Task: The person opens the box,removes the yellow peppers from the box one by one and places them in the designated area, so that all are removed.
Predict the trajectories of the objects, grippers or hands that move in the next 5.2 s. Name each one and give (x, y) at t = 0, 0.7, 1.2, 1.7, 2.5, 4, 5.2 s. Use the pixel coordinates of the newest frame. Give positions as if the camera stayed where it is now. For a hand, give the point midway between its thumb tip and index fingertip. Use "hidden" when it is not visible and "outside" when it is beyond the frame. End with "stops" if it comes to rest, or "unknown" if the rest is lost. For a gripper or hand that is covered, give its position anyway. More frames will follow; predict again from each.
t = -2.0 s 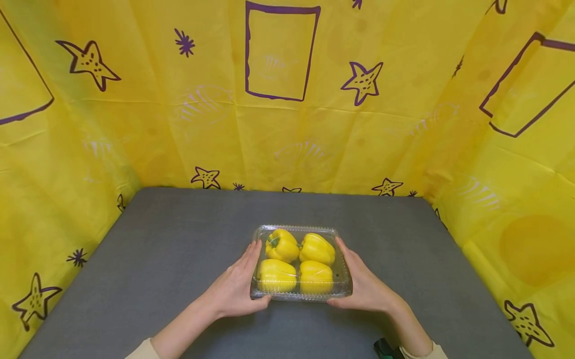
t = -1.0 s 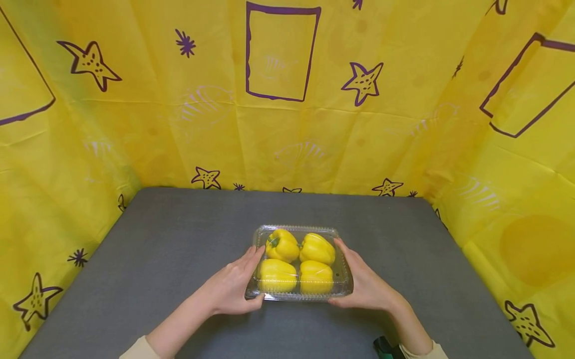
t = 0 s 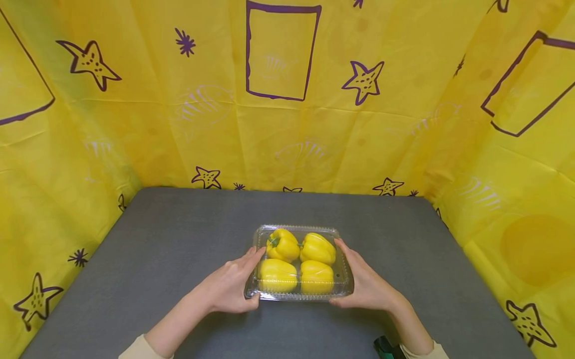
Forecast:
left hand: (258, 274) (257, 273) (255, 273) (253, 271) (252, 270) (247, 259) (249, 263)
right hand: (332, 272) (334, 271) (335, 272) (335, 271) (335, 273) (335, 255) (341, 219)

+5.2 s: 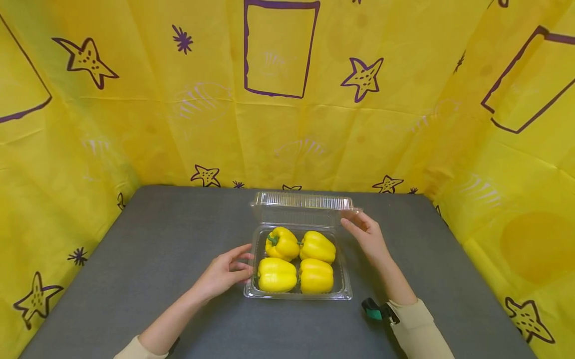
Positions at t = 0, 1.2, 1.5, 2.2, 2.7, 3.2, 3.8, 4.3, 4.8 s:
right hand: (340, 217) (335, 206) (333, 209) (331, 214) (330, 218) (332, 219) (334, 224) (329, 234) (319, 245)

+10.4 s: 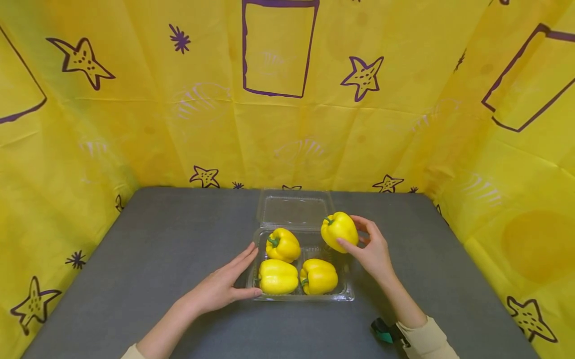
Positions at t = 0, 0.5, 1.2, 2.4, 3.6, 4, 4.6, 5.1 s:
yellow bell pepper: (340, 231) (347, 229) (357, 227) (356, 230) (354, 232) stops
right hand: (343, 230) (353, 228) (363, 225) (361, 225) (354, 229) (354, 231) (357, 233) (359, 235)

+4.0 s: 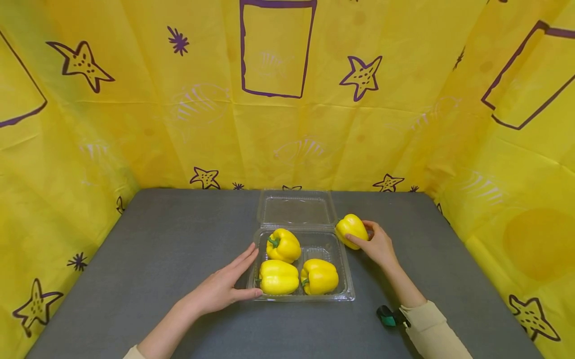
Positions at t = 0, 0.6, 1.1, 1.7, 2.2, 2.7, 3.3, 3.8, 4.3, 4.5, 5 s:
right hand: (354, 231) (357, 233) (359, 235) (360, 238) (363, 236) (358, 233) (336, 252) (325, 264) (319, 272) (316, 275) (314, 276)

